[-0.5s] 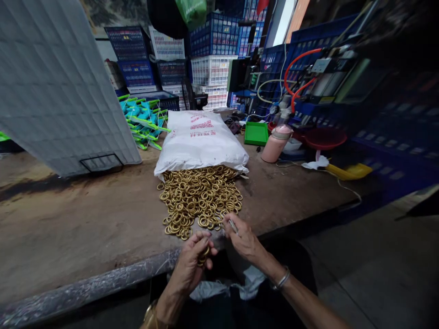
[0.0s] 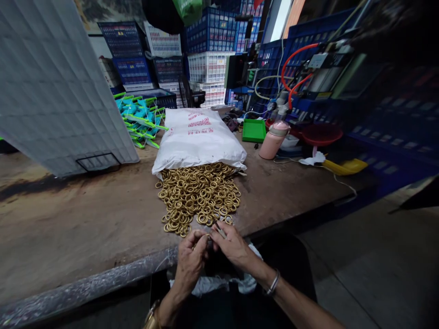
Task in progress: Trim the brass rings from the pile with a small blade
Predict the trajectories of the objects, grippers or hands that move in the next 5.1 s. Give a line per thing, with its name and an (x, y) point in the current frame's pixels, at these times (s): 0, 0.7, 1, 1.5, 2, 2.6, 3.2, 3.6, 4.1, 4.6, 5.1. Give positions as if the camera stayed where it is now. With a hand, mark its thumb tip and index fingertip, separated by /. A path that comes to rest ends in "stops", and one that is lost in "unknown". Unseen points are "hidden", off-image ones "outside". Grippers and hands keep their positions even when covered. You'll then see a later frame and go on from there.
small blade with white handle: (220, 231) (222, 230) (215, 242) (243, 218) (229, 218) (226, 227) (224, 232) (220, 241) (225, 229) (228, 214) (227, 224)
brass ring: (208, 239) (208, 238) (206, 241) (221, 272) hidden hidden hidden hidden hidden hidden hidden
brass ring: hidden hidden hidden hidden hidden (218, 242) (213, 243) (210, 240) (213, 250) (205, 248) hidden
brass ring: hidden hidden (227, 220) (227, 220) (227, 220) (227, 220) (227, 220) (227, 220) (227, 220) (222, 228) (217, 237)
left hand: (209, 234)/(209, 240) (208, 237)/(205, 244) (208, 238)/(205, 244) (222, 266)/(218, 274) (219, 256)/(218, 262) (218, 247)/(221, 238) (213, 240)/(215, 252) (211, 238)/(212, 246) (212, 250)/(213, 261) (204, 245)/(207, 241) (213, 239)/(213, 231)
right hand: (210, 230)/(213, 238) (215, 231)/(214, 238) (220, 249)/(212, 246) (239, 219)/(238, 222) (230, 220)/(229, 220) (219, 237)/(219, 239) (215, 235)/(215, 242) (220, 243)/(218, 247) (232, 236)/(226, 231) (231, 217)/(230, 214) (218, 234)/(219, 236)

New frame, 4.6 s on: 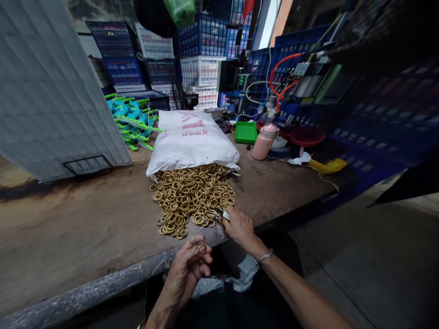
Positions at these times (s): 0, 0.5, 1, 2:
small blade with white handle: (224, 214) (222, 223) (217, 235) (214, 241)
brass ring: (218, 228) (213, 237) (206, 239) (206, 240)
left hand: (201, 245)/(204, 241) (210, 238)/(209, 231) (207, 243)/(209, 242) (208, 237)/(207, 246)
right hand: (226, 217)/(225, 214) (214, 234)/(215, 235) (209, 234)/(210, 239) (218, 245)/(212, 243)

